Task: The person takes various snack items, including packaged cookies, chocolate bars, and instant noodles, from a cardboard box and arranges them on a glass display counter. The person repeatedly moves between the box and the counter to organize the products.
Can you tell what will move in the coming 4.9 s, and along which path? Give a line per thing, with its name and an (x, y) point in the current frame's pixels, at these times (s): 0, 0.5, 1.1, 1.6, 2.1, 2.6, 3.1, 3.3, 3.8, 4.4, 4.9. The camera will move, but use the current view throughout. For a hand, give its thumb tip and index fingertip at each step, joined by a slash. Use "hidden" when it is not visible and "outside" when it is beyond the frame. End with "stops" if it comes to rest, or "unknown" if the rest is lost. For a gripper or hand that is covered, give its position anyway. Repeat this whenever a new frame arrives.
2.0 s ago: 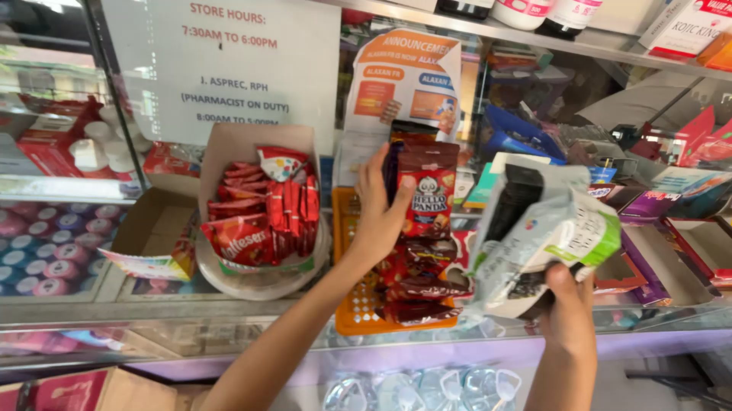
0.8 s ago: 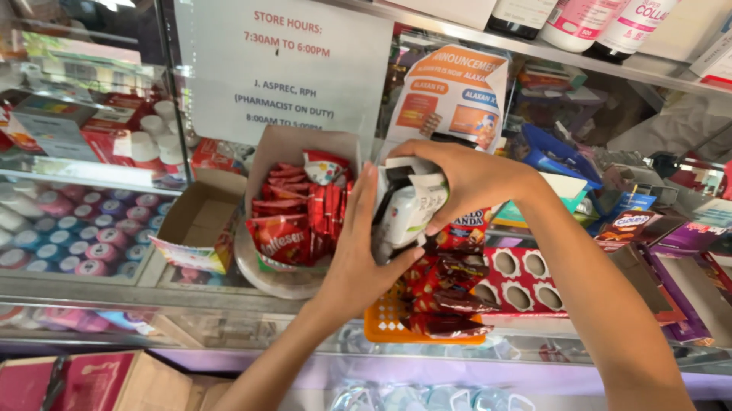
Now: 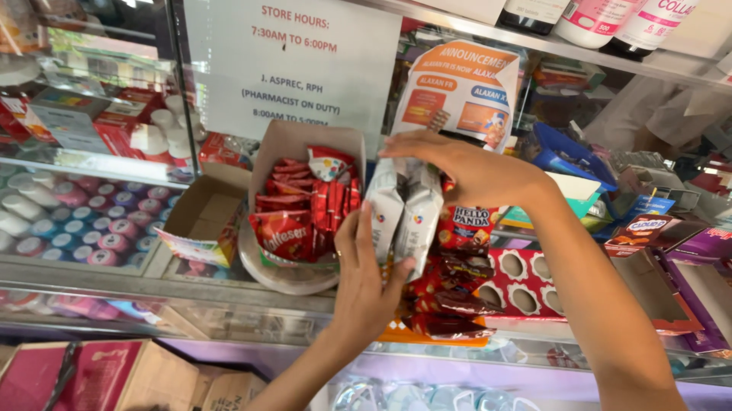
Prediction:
white, black and green seaweed pack: (420, 223) (418, 225) (391, 300) (394, 224) (392, 201) (398, 178) (392, 187) (385, 190) (385, 190) hidden hidden
white, black and green seaweed pack: (383, 211) (386, 211) (362, 250) (344, 248) (354, 247) (408, 244) (401, 241) (391, 234) (391, 245) hidden hidden
left hand: (416, 264)/(362, 206) (387, 250)/(375, 212) (372, 269)/(338, 282) (362, 272)/(298, 280) (372, 280)/(316, 270) (415, 280)/(394, 251) (414, 286)/(393, 229) (407, 287)/(400, 243) (456, 379)/(451, 369) outside outside
right hand: (440, 210)/(383, 161) (434, 185)/(419, 180) (407, 324)/(379, 298) (397, 179)/(400, 185) (403, 163)/(409, 165) (402, 155)/(398, 142) (417, 181)/(417, 168) (457, 191)/(451, 167) (577, 317)/(584, 298) outside outside

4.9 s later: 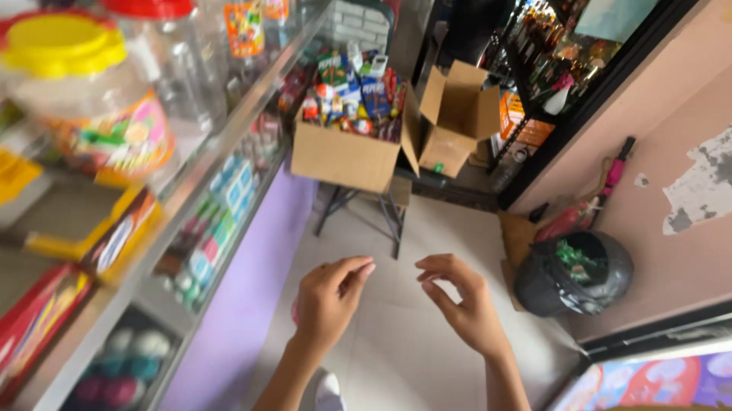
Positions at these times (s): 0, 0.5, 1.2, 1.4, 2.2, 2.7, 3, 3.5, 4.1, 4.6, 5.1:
white, black and green seaweed pack: (355, 56) (355, 56) (355, 56) (356, 61) (365, 41) (290, 98) (254, 223) outside hidden hidden hidden
white, black and green seaweed pack: (376, 66) (376, 66) (376, 66) (377, 78) (392, 50) (319, 80) (262, 183) outside hidden hidden hidden
left hand: (370, 266)/(366, 262) (367, 107)/(363, 111) (359, 60)/(354, 54) (362, 70)/(352, 55) (361, 61)/(374, 41) (289, 99)/(271, 106) (265, 232)/(256, 266) outside unknown
right hand: (423, 286)/(419, 268) (408, 129)/(406, 124) (387, 92)/(390, 86) (383, 99)/(389, 95) (398, 68)/(389, 71) (316, 79)/(300, 85) (256, 170)/(230, 175) outside unknown

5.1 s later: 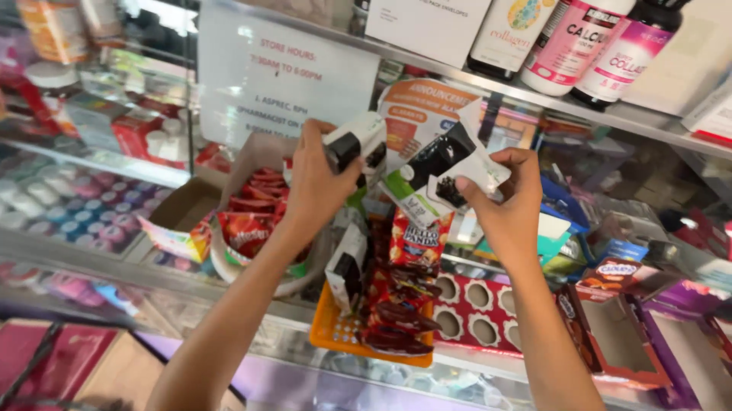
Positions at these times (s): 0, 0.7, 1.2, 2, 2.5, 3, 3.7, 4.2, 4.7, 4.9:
white, black and green seaweed pack: hidden hidden (357, 217) (382, 183) (371, 193) (384, 160) stops
white, black and green seaweed pack: (348, 263) (348, 263) (348, 263) (348, 263) (348, 263) (348, 255) (347, 208) (346, 168) stops
white, black and green seaweed pack: (355, 151) (363, 111) (332, 92) (331, 131) (336, 139) (337, 130) (352, 187) (376, 215) (364, 210) (367, 200)
white, black and green seaweed pack: (446, 175) (381, 174) (289, 100) (272, 113) (276, 119) (275, 116) (283, 159) (355, 240) (351, 232) (360, 227)
left hand: (358, 158)/(331, 130) (355, 128)/(363, 89) (288, 97)/(273, 51) (274, 116)/(256, 69) (280, 122)/(263, 72) (278, 121)/(262, 74) (284, 172)/(276, 110) (359, 260)/(354, 197) (360, 308)/(366, 260) (362, 277)/(377, 248)
right hand: (461, 180)/(494, 159) (399, 164)/(416, 134) (369, 219)/(347, 204) (388, 175)/(388, 163) (376, 186)/(363, 174) (366, 256)/(352, 223) (371, 182)/(372, 176) (379, 169)/(385, 167) (368, 253)/(361, 196) (365, 238)/(366, 205)

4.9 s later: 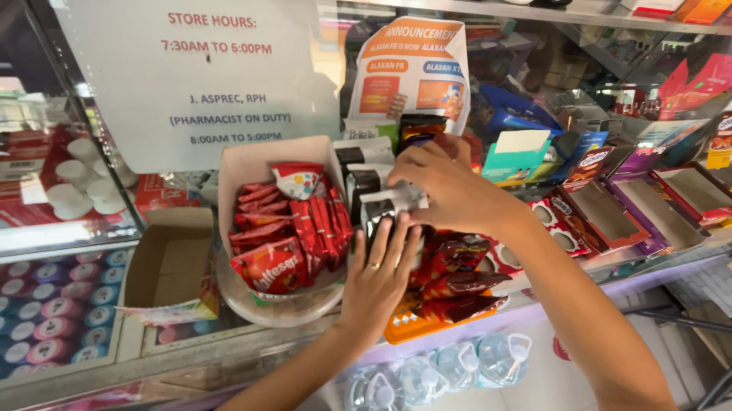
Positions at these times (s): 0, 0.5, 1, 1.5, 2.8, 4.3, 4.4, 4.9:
white, black and green seaweed pack: (392, 212) (392, 214) (396, 219) (403, 214) (412, 233) stops
red Hello Panda pouch: (447, 195) (447, 195) (449, 190) (468, 200) (449, 292) (435, 302) (427, 308) (427, 308)
red Hello Panda pouch: hidden hidden (447, 142) (445, 160) (430, 263) (417, 262) (416, 268) (408, 259)
left hand: (404, 260)/(415, 227) (407, 268)/(414, 231) (413, 282)/(427, 250) (391, 273)/(412, 234) (442, 321)/(385, 235) (416, 297)/(410, 278) (413, 303)/(409, 298) (414, 295)/(402, 264)
right hand: (407, 223)/(394, 187) (442, 191)/(436, 158) (452, 184)/(474, 147) (470, 167)/(482, 159) (490, 315)/(490, 296) (431, 258)/(423, 250) (433, 263)/(420, 253) (416, 260)/(410, 250)

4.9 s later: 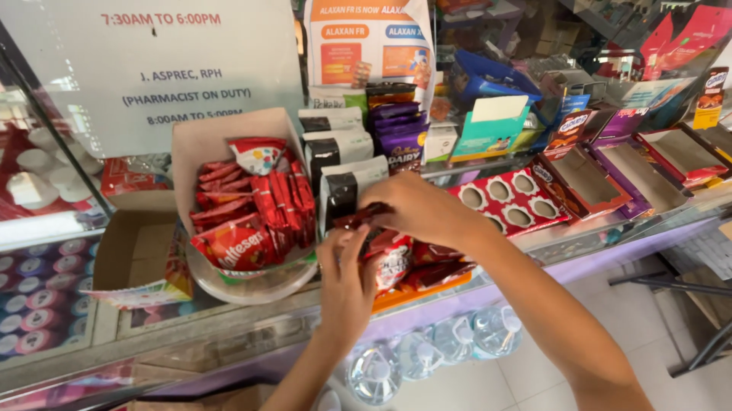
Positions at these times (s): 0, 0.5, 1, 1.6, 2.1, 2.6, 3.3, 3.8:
left hand: (378, 258)/(362, 227) (376, 261)/(344, 222) (367, 268)/(347, 231) (364, 285)/(327, 263) (511, 273)/(502, 260) unknown
right hand: (375, 223)/(369, 214) (431, 209)/(432, 200) (376, 202)/(364, 167) (505, 218)/(499, 191) outside outside outside outside

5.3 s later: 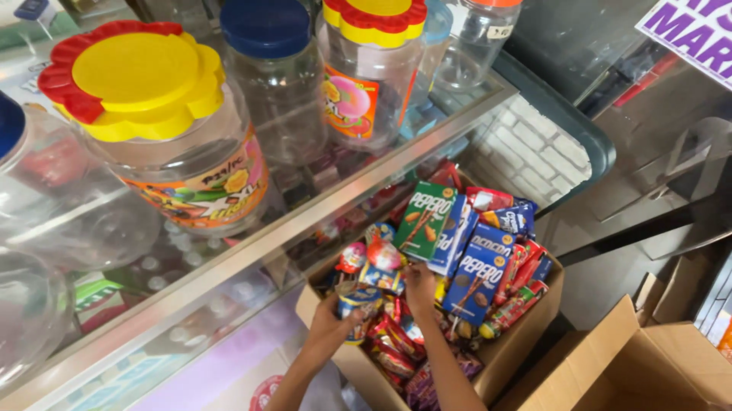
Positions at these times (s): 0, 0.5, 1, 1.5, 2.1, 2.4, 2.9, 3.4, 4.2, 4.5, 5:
blue and yellow snack cup: (357, 306) (351, 314) (344, 307) (338, 310) outside outside hidden hidden hidden hidden hidden
blue and yellow snack cup: hidden hidden (408, 284) (380, 298) outside outside hidden hidden hidden hidden hidden
left hand: (364, 312)/(358, 295) (364, 321)/(359, 306) (358, 314)/(351, 298) (360, 327)/(341, 296) outside outside unknown
right hand: (407, 268)/(411, 269) (431, 302)/(439, 297) (401, 288)/(418, 269) (409, 297)/(384, 312) outside outside unknown

